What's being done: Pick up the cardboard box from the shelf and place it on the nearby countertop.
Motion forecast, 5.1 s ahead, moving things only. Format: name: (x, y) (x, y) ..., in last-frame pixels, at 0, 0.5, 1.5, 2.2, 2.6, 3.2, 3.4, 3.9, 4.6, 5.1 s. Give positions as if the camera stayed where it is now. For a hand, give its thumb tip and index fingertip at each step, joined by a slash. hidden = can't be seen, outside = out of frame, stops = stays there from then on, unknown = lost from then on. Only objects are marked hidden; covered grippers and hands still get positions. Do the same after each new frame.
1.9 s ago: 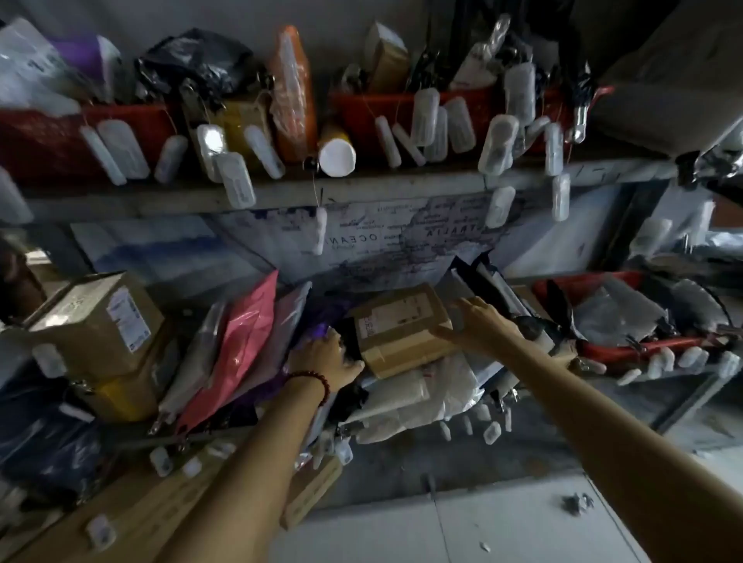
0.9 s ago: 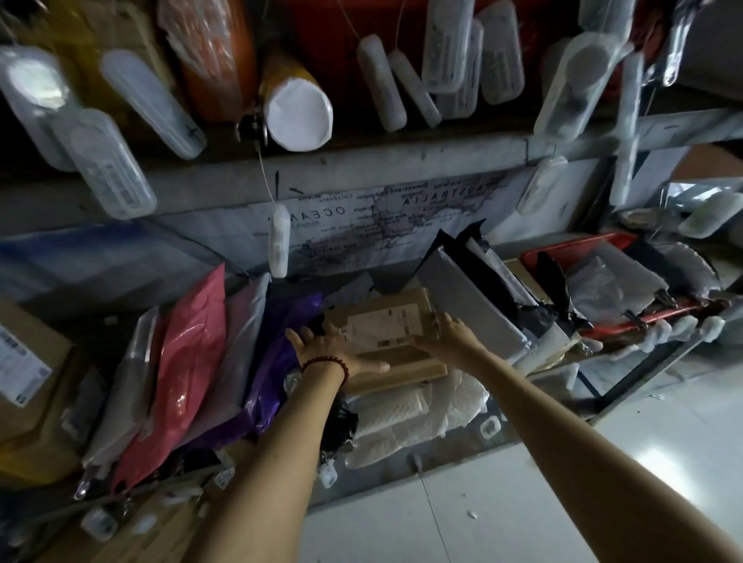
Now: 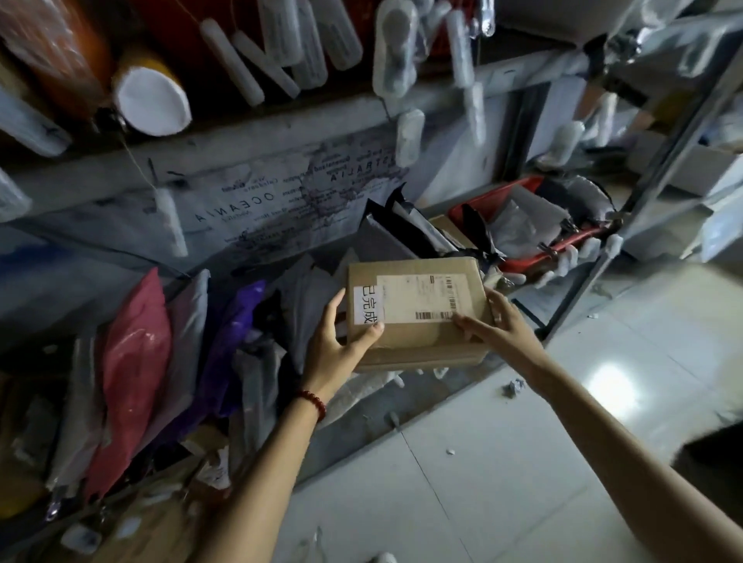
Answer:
cardboard box with white label: (416, 311) (691, 415) outside outside outside outside outside outside outside outside
left hand: (381, 325)/(349, 290) (642, 405)/(602, 367) outside/(738, 251) outside outside outside outside outside outside outside
right hand: (451, 317)/(471, 287) outside outside outside outside outside outside outside outside outside

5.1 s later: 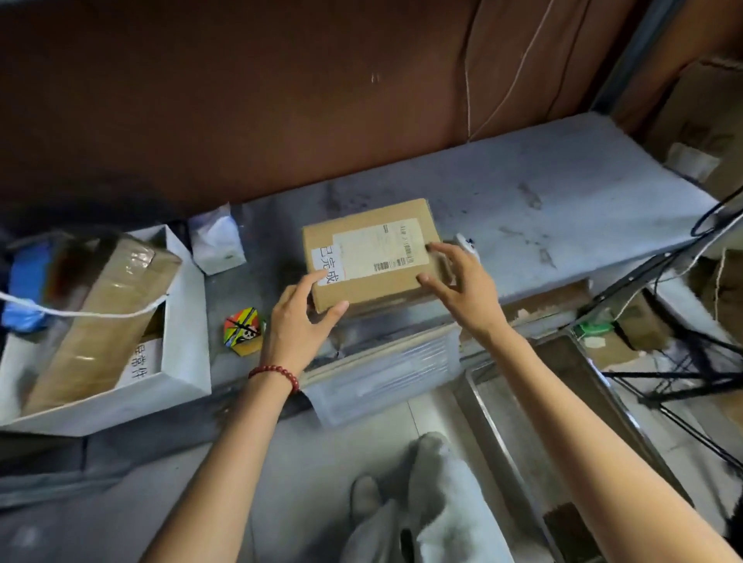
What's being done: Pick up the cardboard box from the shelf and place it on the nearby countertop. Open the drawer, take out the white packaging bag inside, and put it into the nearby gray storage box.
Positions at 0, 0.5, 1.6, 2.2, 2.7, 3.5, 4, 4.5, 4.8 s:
cardboard box with white label: (374, 255) (377, 261) (381, 275) stops
translucent ribbed drawer flap: (385, 378) (385, 378) (385, 378) (385, 378) (388, 381) (397, 404) (397, 396) (387, 372) (383, 362)
left hand: (343, 301)/(327, 270) (340, 298)/(341, 280) (381, 423)/(372, 404) (367, 427)/(336, 435) (353, 432)/(317, 430) (358, 452)/(312, 437) (354, 440)/(317, 433) (341, 404)/(305, 403) (335, 388)/(290, 385)
right hand: (417, 273)/(427, 246) (406, 271)/(422, 253) (420, 407)/(423, 382) (430, 402)/(450, 382) (428, 399)/(455, 371) (455, 416)/(475, 389) (454, 392)/(477, 366) (442, 362)/(467, 339) (434, 346)/(458, 326)

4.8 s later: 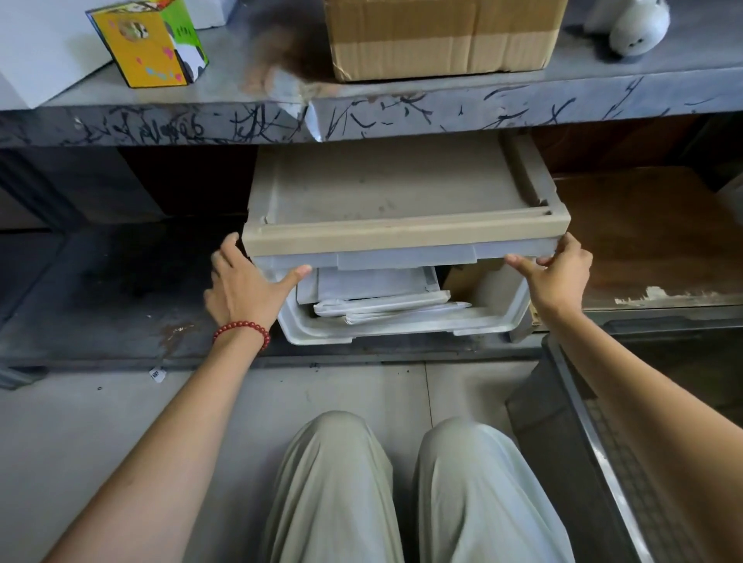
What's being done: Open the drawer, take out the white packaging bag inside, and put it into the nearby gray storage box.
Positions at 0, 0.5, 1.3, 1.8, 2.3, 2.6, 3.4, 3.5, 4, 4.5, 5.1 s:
translucent ribbed drawer flap: (404, 255) (404, 250) (409, 241) stops
white padded mailer with red mark: (381, 304) (381, 304) (381, 304) (379, 304) (382, 302) (384, 301) (391, 303) (394, 307) (402, 336) (376, 387) (382, 389)
left hand: (308, 267)/(235, 238) (313, 263)/(235, 231) (321, 351)/(299, 324) (324, 321)/(311, 302) (323, 311)/(318, 301) (323, 309)/(319, 304) (311, 306)/(311, 305) (312, 306)/(309, 307) (297, 338)/(297, 327) (282, 338)/(282, 335) (317, 359)/(297, 337)
right hand: (506, 252)/(557, 232) (497, 244)/(567, 238) (433, 326)/(457, 292) (430, 307)/(432, 287) (435, 304)/(436, 295) (436, 303)/(443, 294) (464, 305)/(463, 309) (468, 308)/(467, 314) (473, 339)/(488, 338) (453, 355)/(478, 323) (446, 354)/(461, 351)

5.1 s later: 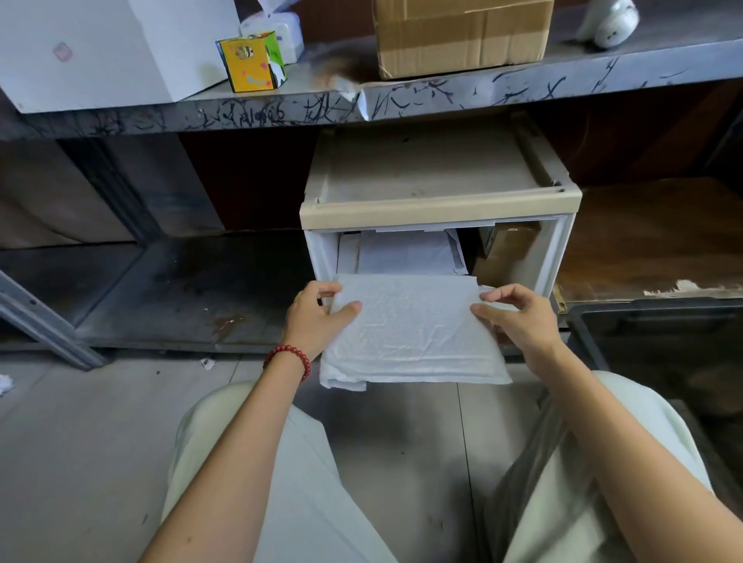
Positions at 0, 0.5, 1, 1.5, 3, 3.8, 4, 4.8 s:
white padded mailer with red mark: (412, 331) (410, 315) (402, 299) (440, 302) (639, 452) (611, 407) (622, 424) (622, 424)
left hand: (357, 300)/(340, 285) (384, 351)/(351, 299) (353, 295)/(346, 296) (389, 311)/(365, 285) (603, 323)/(630, 306) (597, 319)/(594, 287) (561, 308)/(551, 279) (378, 308)/(362, 279)
right hand: (470, 304)/(483, 302) (455, 288)/(453, 284) (457, 288)/(450, 285) (485, 267)/(482, 265) (691, 479)/(701, 493) (628, 402)/(643, 391) (634, 343)/(648, 331) (458, 292)/(476, 270)

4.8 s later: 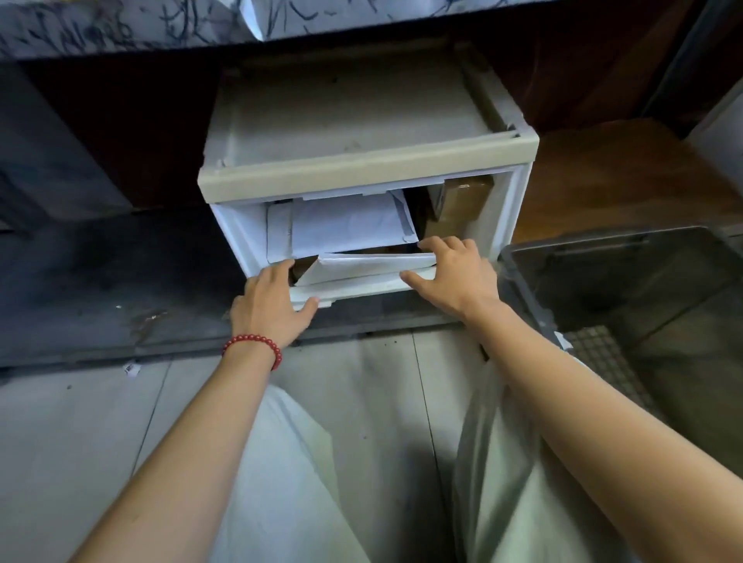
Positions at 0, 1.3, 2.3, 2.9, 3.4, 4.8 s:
white bubble mailer: (366, 268) (360, 258) (347, 304) (357, 293) (592, 231) (610, 383)
left hand: (314, 295)/(291, 262) (292, 255)/(274, 260) (263, 316)/(222, 290) (271, 325)/(273, 314) (485, 238)/(464, 177) (585, 309)/(591, 287)
right hand: (405, 267)/(423, 239) (430, 260)/(434, 230) (433, 271)/(443, 265) (418, 263)/(426, 262) (672, 251)/(691, 240) (639, 419)/(673, 435)

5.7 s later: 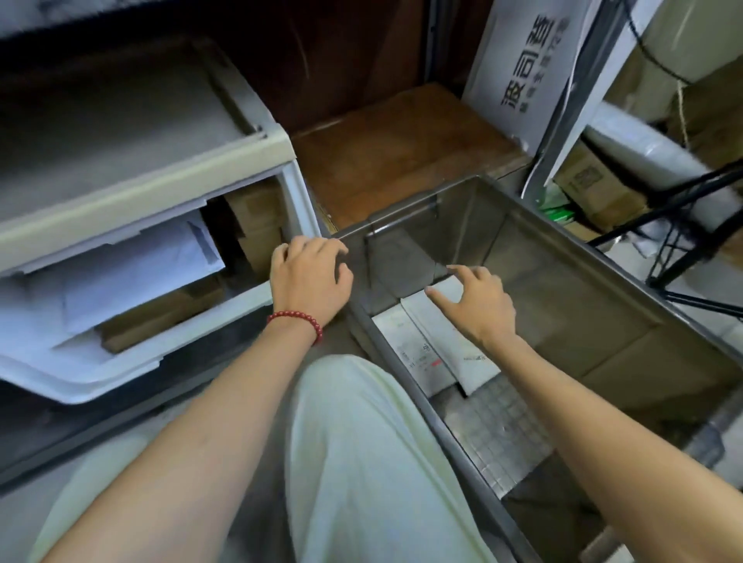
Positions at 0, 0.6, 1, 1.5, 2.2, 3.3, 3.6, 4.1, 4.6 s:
flat bluish-white mailer bag: (137, 273) (137, 273) (137, 273) (137, 273) (176, 303) (334, 243) (476, 296) (495, 408) (487, 439)
left hand: (344, 261)/(345, 250) (123, 359)/(113, 330) (92, 368)/(64, 325) (110, 336)/(77, 306) (21, 345)/(7, 347) (195, 285)/(179, 270) (364, 265)/(352, 242) (417, 301)/(405, 278) (416, 299)/(398, 277)
right hand: (428, 285)/(448, 266) (221, 321)/(247, 286) (211, 307)/(229, 267) (209, 284)/(211, 252) (213, 284)/(215, 279) (383, 226)/(395, 219) (546, 295)/(553, 288) (541, 367)/(542, 368) (504, 409)/(522, 391)

